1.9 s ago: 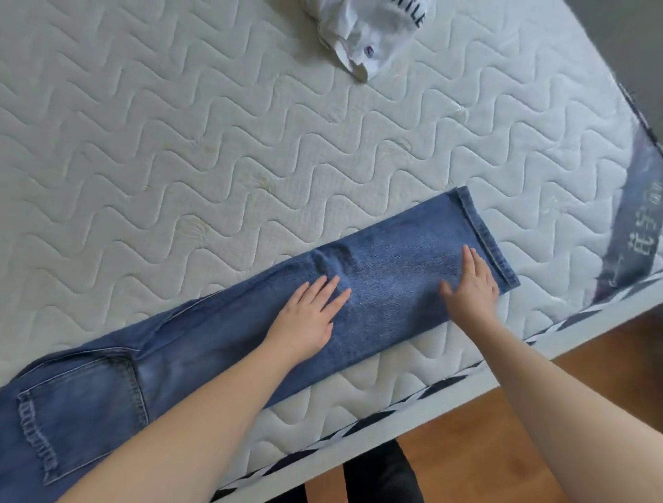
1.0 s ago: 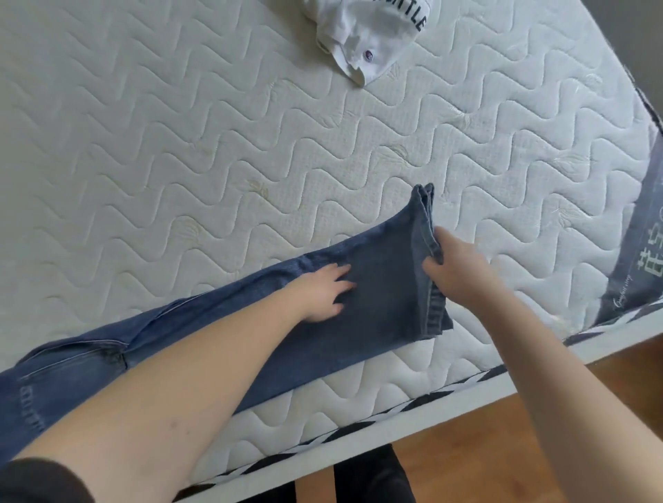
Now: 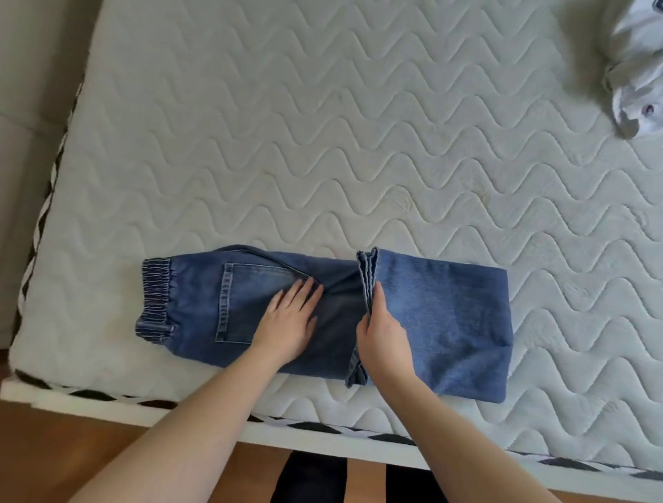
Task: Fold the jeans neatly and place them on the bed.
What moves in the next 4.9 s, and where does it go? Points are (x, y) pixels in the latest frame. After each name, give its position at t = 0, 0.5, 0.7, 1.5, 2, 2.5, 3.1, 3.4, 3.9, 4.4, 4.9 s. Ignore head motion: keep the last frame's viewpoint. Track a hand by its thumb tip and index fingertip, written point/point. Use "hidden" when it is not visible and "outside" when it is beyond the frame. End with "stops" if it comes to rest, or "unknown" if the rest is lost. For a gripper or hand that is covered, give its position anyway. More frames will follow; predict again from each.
blue denim jeans: (337, 316) (338, 301) (343, 309) (339, 311) (333, 307) (325, 306) (375, 335) (361, 330) (370, 338) (308, 304) (332, 311)
left hand: (314, 313)/(317, 282) (318, 292)/(315, 287) (327, 302)/(313, 307) (340, 331)/(320, 324) (326, 342)/(318, 348) (385, 324)/(379, 320) (501, 293)/(484, 265) (495, 283)/(485, 268) (491, 289)/(493, 264) (388, 346)/(391, 313) (337, 334)/(320, 344)
right hand: (372, 317)/(380, 281) (343, 328)/(336, 307) (354, 347)/(358, 334) (364, 381)/(341, 370) (380, 375)/(367, 347) (466, 357)/(480, 333) (476, 351)/(484, 365) (487, 356)/(488, 384) (503, 366)/(507, 370) (444, 411)/(456, 380) (379, 330)/(382, 305)

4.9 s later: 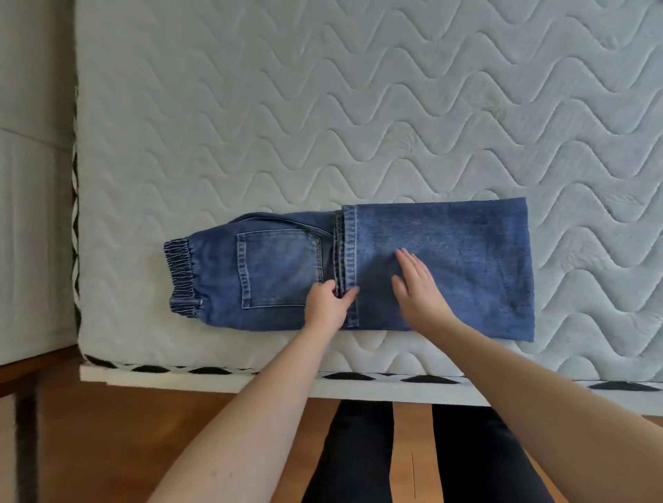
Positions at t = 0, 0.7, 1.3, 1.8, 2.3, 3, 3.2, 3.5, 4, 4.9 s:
blue denim jeans: (352, 268) (338, 273) (333, 271) (325, 278) (414, 279) (422, 273) (422, 271) (423, 271) (426, 268) (418, 268)
left hand: (356, 286)/(341, 299) (287, 285)/(285, 274) (207, 284)/(198, 280) (225, 331)/(209, 271) (404, 293)/(408, 216) (395, 246)/(402, 218) (384, 229)/(378, 193) (399, 235)/(389, 227) (401, 219)/(398, 201) (340, 266)/(322, 242)
right hand: (397, 275)/(398, 250) (342, 240)/(343, 225) (331, 228)/(333, 233) (359, 209)/(344, 231) (440, 241)/(416, 251) (461, 250)/(472, 239) (475, 263)/(475, 250) (483, 267)/(475, 259) (489, 242)/(523, 207) (457, 271)/(523, 242)

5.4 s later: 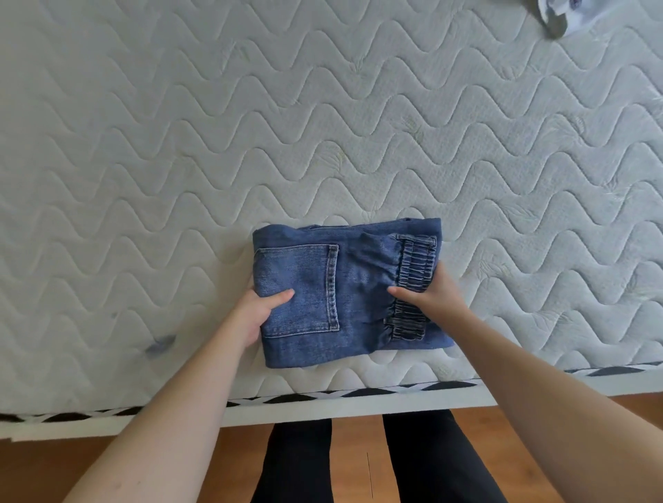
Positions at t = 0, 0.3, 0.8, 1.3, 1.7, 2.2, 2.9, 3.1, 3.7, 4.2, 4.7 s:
blue denim jeans: (350, 290) (341, 296) (314, 438) outside hidden hidden hidden hidden hidden hidden hidden
left hand: (297, 294)/(289, 283) (278, 308)/(275, 295) (130, 425)/(164, 330) unknown
right hand: (388, 289)/(413, 263) (391, 291)/(402, 266) (449, 467)/(477, 408) unknown

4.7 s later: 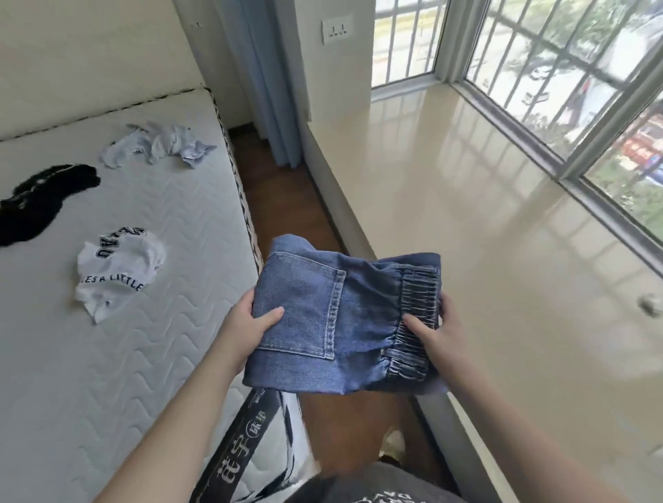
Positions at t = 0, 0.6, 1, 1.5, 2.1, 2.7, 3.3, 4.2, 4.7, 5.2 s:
blue denim jeans: (347, 318) (264, 250) (214, 221) (211, 188) (199, 241) (196, 270) (194, 282) (192, 277) (194, 288) (195, 291)
left hand: (283, 309)/(278, 290) (212, 269)/(205, 258) (170, 245)/(163, 236) (175, 214)/(168, 211) (168, 263)/(156, 259) (169, 290)/(155, 292) (159, 286)/(154, 289) (156, 279)/(142, 277) (204, 308)/(188, 309) (166, 325)/(168, 334)
right hand: (403, 318)/(419, 295) (309, 237)/(319, 219) (259, 214)/(264, 192) (243, 185)/(251, 172) (229, 240)/(237, 238) (230, 265)/(242, 262) (227, 269)/(234, 272) (237, 265)/(229, 253) (214, 293)/(201, 287) (193, 278)/(193, 270)

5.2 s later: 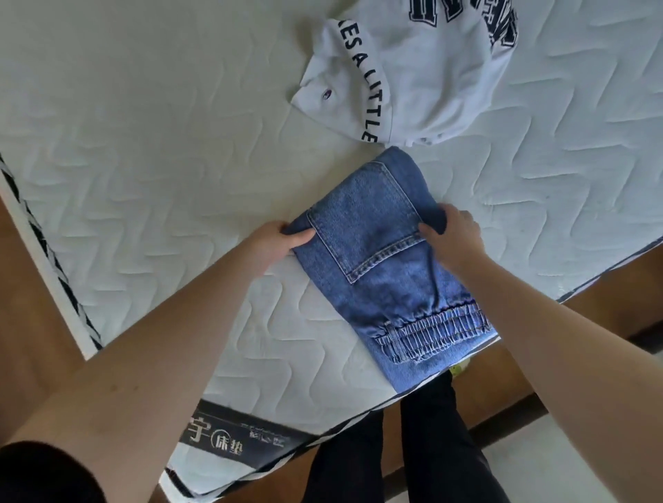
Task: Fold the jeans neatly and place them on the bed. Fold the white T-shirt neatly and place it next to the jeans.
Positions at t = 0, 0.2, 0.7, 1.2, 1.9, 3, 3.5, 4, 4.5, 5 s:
white T-shirt with black lettering: (409, 67) (409, 67) (409, 67) (409, 67) (409, 67) (409, 67) (409, 67) (409, 67) (426, 34) outside
left hand: (317, 233)/(308, 237) (308, 223)/(295, 218) (391, 317)/(386, 279) (528, 459)/(524, 412) outside outside (494, 106)/(461, 76) (406, 92)/(344, 115) (411, 66)/(424, 64) unknown
right hand: (421, 225)/(439, 206) (429, 227)/(438, 207) (450, 341)/(447, 300) outside outside outside outside (488, 46)/outside (503, 34)/(475, 29) outside

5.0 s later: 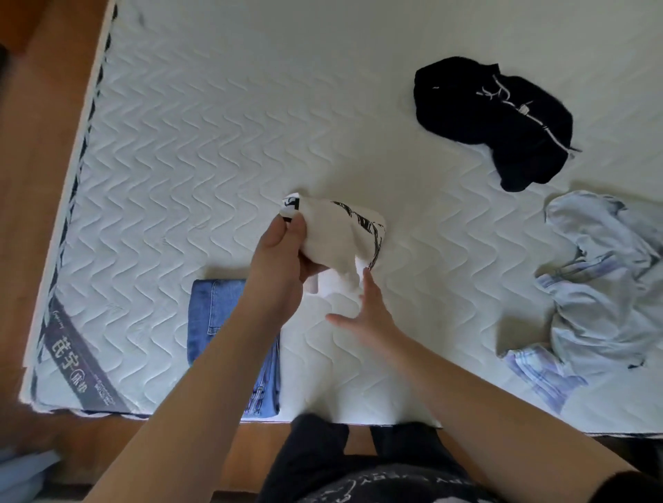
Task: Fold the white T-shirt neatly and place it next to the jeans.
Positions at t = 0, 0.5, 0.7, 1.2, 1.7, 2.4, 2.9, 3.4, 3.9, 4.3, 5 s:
white T-shirt with black lettering: (334, 239) (338, 252) (346, 255) (359, 276) (327, 333) (365, 250) (375, 290) (356, 306) (340, 324) (337, 328) (349, 315)
left hand: (302, 219)/(321, 215) (277, 145)/(301, 139) (227, 167)/(246, 156) (340, 417)/(329, 313) (303, 236)/(310, 247) (336, 91)/(344, 80) (392, 172)/(415, 166) (394, 325)/(371, 246) (328, 266)/(347, 262) (332, 269)/(342, 266) (321, 261)/(328, 241)
right hand: (325, 316)/(365, 269) (397, 222)/(377, 242) (421, 197)/(390, 223) outside/(377, 33) (406, 228)/(393, 215) (396, 317)/(407, 307) (475, 270)/(463, 274) (421, 207)/(399, 201) (442, 266)/(454, 250) (439, 295)/(436, 309) (486, 308)/(474, 308)

